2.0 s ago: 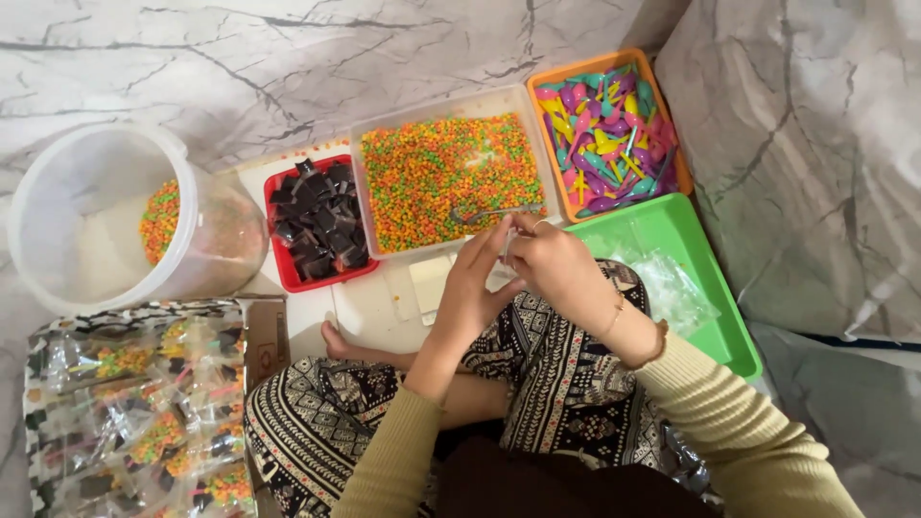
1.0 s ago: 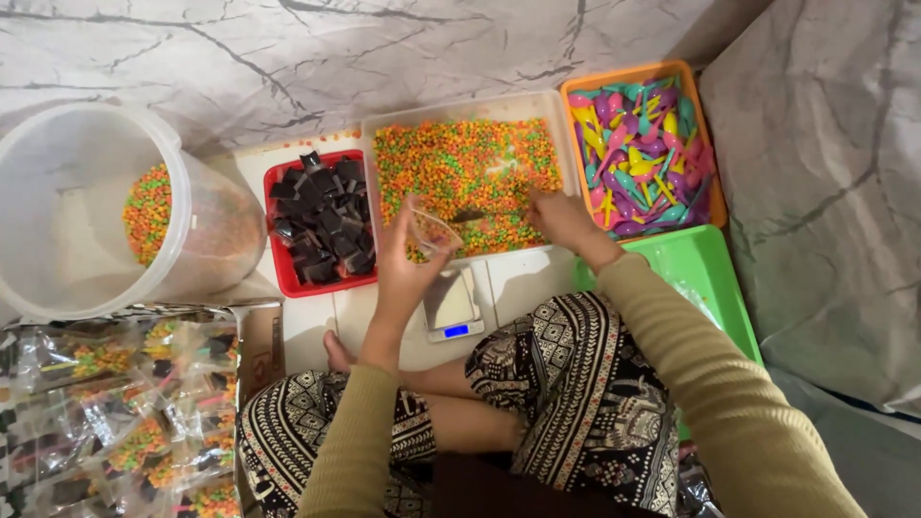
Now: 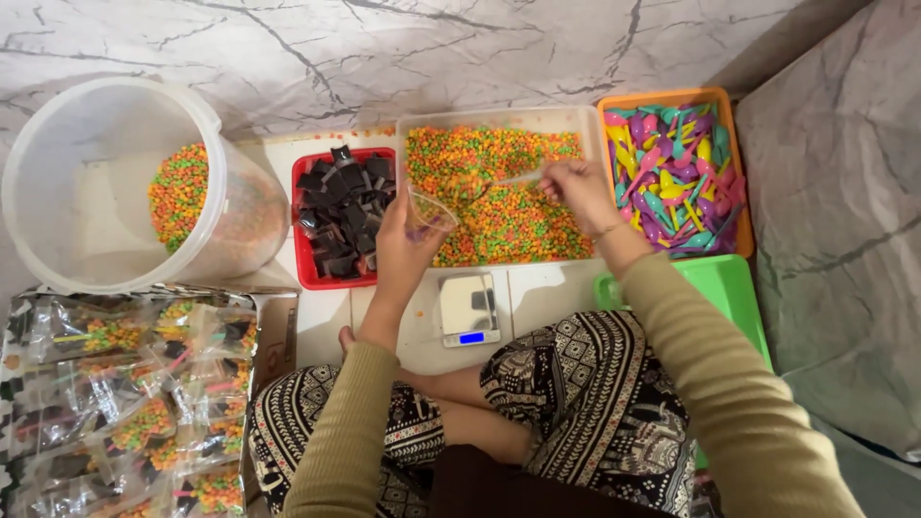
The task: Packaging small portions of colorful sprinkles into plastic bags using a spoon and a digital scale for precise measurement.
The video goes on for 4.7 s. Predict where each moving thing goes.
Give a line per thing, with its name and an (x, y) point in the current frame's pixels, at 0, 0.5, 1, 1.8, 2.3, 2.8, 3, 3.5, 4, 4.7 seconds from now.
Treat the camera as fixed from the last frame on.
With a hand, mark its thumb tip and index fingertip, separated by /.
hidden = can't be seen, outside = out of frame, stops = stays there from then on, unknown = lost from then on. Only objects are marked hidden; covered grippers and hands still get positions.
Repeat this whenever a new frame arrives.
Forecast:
small clear plastic bag: (429, 219) (465, 201) (438, 199) (451, 208) (467, 200) (444, 192) (433, 195) (454, 201) (455, 200) (448, 205)
metal spoon: (511, 181) (507, 166) (518, 204) (540, 154) (542, 156) (501, 239) (507, 225) (529, 160) (542, 165) (528, 187)
left hand: (450, 224)/(399, 178) (488, 216)/(448, 172) (462, 205)/(411, 164) (479, 214)/(427, 171) (495, 204)/(455, 166) (471, 193)/(422, 151) (460, 196)/(408, 159) (473, 210)/(427, 170) (468, 198)/(442, 171) (482, 204)/(425, 166)
right hand: (548, 171)/(542, 174) (536, 155)/(527, 155) (537, 195)/(532, 197) (589, 143)/(578, 140) (569, 149)/(561, 157) (517, 230)/(514, 230) (538, 212)/(533, 214) (574, 147)/(565, 147) (567, 161)/(559, 165) (572, 177)/(566, 182)

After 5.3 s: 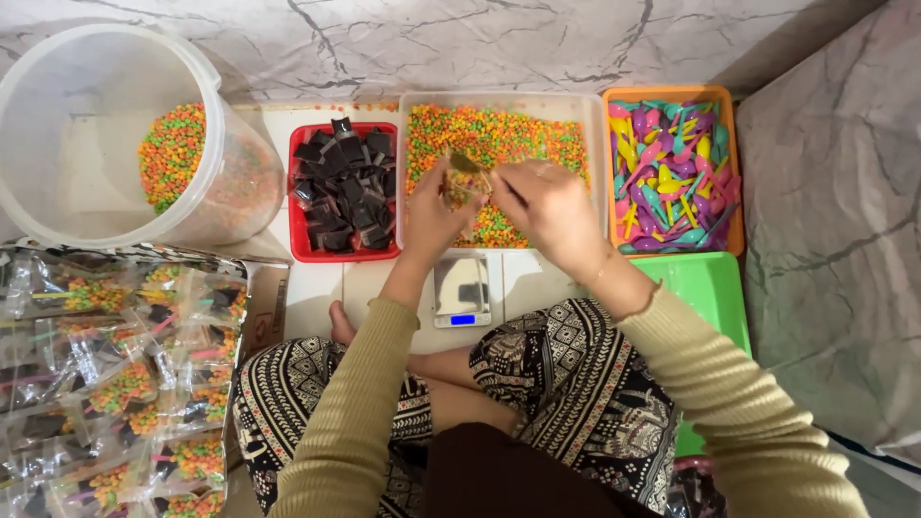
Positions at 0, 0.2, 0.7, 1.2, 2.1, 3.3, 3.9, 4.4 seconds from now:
small clear plastic bag: (465, 190) (455, 187) (452, 229) (443, 298) (463, 275) (459, 284) stops
metal spoon: (486, 173) (544, 152) (514, 253) stops
left hand: (490, 197)/(447, 153) (480, 188)/(452, 159) (488, 232)/(437, 181) (472, 293)/(440, 247) (283, 414)/(231, 407) (272, 408)/(262, 401) (269, 408)/(260, 401) (252, 408)/(253, 397)
right hand: (496, 174)/(492, 184) (579, 155)/(568, 161) (465, 260)/(472, 211) (455, 320)/(463, 319) (500, 264)/(513, 254) (660, 345)/(655, 338) (636, 345)/(630, 338) (500, 262)/(513, 256)

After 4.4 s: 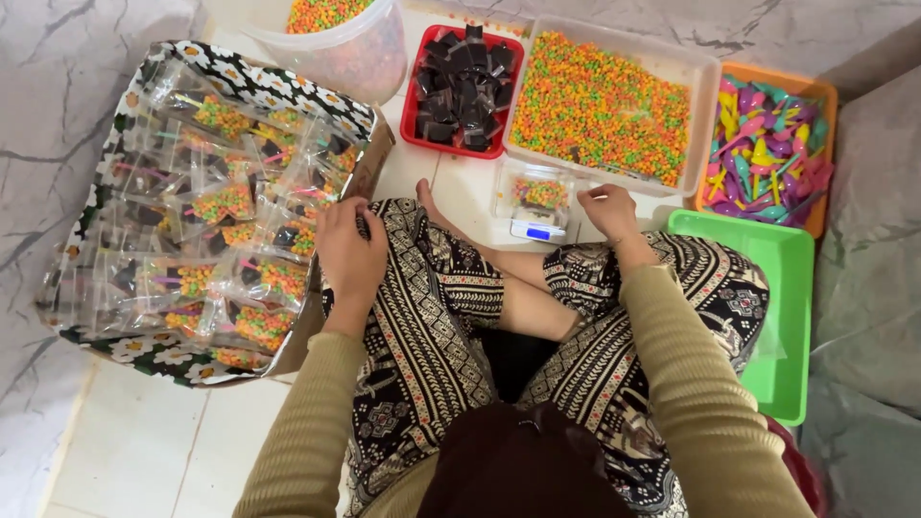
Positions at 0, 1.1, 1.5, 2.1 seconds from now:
small clear plastic bag: (543, 193) (507, 171) (432, 166) (424, 186)
left hand: (366, 210)/(366, 205) (526, 194)/(506, 133) (482, 174)/(426, 126) (468, 191)/(416, 139)
right hand: (580, 195)/(590, 196) (513, 162)/(517, 159) (495, 144)/(491, 144) (481, 123)/(486, 127)

